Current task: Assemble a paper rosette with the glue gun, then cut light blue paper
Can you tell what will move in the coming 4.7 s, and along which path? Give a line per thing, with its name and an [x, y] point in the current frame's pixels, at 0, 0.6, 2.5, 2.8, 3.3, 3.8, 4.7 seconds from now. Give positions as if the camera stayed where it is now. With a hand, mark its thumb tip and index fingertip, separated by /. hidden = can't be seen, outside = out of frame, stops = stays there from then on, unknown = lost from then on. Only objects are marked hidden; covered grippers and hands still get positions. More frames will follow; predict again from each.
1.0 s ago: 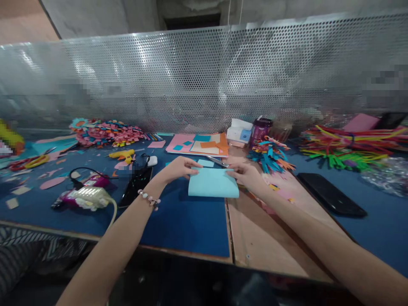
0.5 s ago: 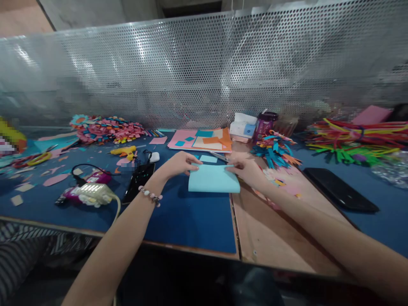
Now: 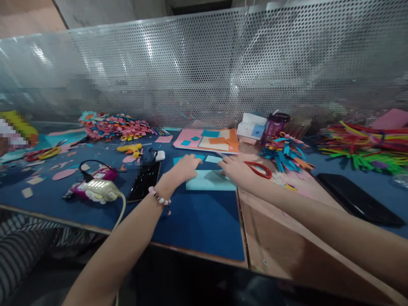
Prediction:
right hand: [221, 172]/[219, 166] [202, 195]/[200, 191] [198, 204]/[184, 192] [199, 202]/[187, 192] [232, 202]/[221, 194] [253, 204]/[237, 195] [227, 189]/[224, 181]

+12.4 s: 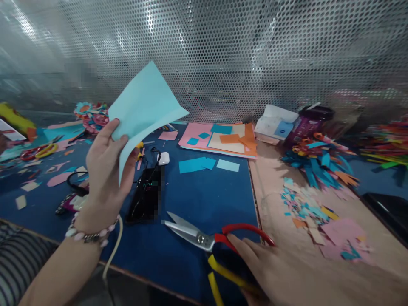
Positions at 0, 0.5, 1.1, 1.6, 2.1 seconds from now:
light blue paper sheet: [144, 115] [166, 134] [177, 147] [188, 156] hidden
large scissors with red and yellow handles: [217, 247] [220, 229] stops
left hand: [132, 137]/[119, 119] [146, 141]/[138, 125] [155, 146]/[152, 130] [168, 153]/[165, 136] unknown
right hand: [250, 280]/[224, 238] [190, 209]/[187, 205] [240, 202]/[210, 194] [270, 208]/[239, 196] [261, 227]/[252, 218]

